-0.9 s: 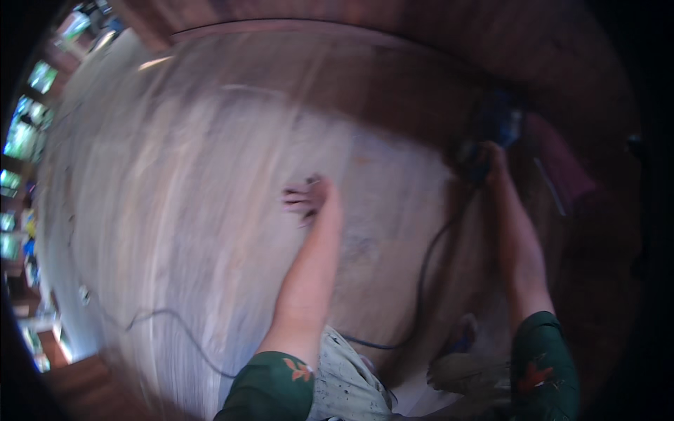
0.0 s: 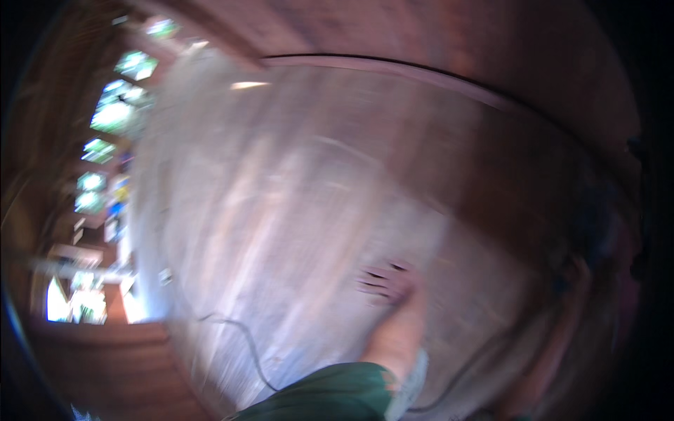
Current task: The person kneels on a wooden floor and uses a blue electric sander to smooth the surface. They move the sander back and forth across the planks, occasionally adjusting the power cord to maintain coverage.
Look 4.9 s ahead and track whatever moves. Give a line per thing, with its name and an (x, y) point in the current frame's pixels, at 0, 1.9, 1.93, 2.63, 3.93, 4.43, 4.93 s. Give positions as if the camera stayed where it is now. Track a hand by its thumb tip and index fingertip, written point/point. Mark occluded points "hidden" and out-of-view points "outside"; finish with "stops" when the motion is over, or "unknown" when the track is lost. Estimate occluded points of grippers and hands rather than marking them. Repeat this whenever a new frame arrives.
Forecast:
blue electric belt sander: (590, 234) (562, 289) (565, 282) (562, 282) (581, 221) (576, 247) (555, 293)
right hand: (575, 258)/(571, 255) (545, 322)/(545, 322) (550, 313)/(550, 312) (547, 315)/(549, 310) (582, 236)/(581, 245) (573, 266)/(572, 277) (547, 318)/(545, 326)

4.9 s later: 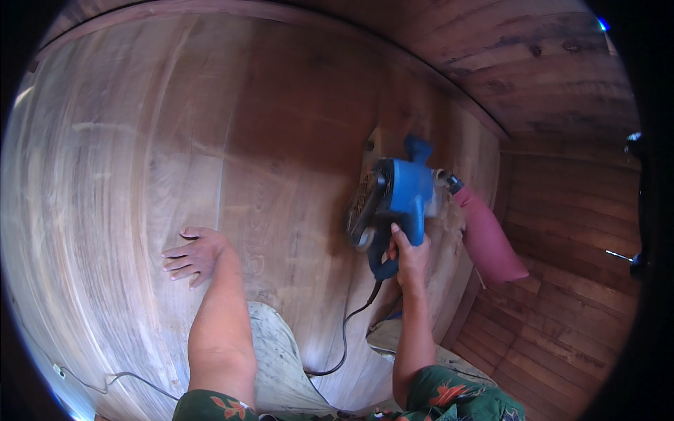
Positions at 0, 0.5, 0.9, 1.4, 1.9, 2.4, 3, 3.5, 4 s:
blue electric belt sander: (394, 197) (386, 223) (403, 136) (410, 115) (408, 158) (391, 232) (413, 121) (419, 112) (411, 171)
right hand: (395, 226)/(395, 234) (383, 252)/(383, 260) (405, 155)/(404, 164) (416, 126)/(418, 135) (413, 178)/(415, 191) (382, 270)/(384, 275) (413, 136)/(414, 146) (423, 120)/(426, 131) (410, 194)/(410, 203)

